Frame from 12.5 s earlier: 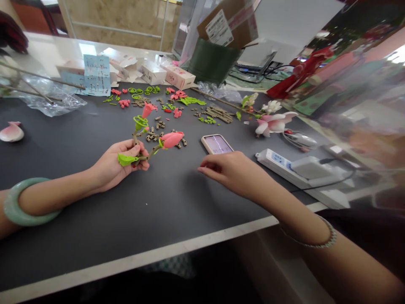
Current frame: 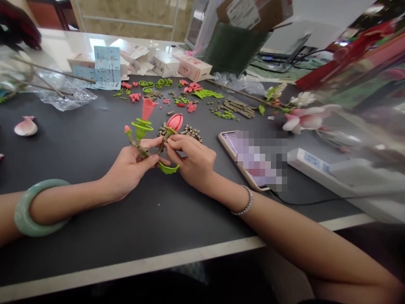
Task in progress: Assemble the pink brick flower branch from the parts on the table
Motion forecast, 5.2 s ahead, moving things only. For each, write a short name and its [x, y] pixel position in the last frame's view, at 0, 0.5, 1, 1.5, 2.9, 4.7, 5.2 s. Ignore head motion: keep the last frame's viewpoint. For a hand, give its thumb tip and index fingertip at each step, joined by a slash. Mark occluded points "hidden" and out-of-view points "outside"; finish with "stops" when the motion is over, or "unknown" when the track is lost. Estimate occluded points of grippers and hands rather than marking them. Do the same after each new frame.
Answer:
pink brick flower branch: [153, 142] [152, 140] [154, 142] [156, 139] [124, 118] [145, 150] [145, 129]
left hand: [165, 156]/[169, 138] [169, 156]/[173, 135] [165, 158]/[172, 139] [167, 156]/[170, 138] [142, 115]/[139, 118] [146, 145]/[159, 161] [157, 145]/[162, 136]
right hand: [168, 144]/[166, 152] [171, 143]/[168, 145] [171, 146]/[167, 150] [171, 145]/[166, 152] [201, 90]/[203, 93] [124, 93]/[120, 91] [155, 64]/[156, 66]

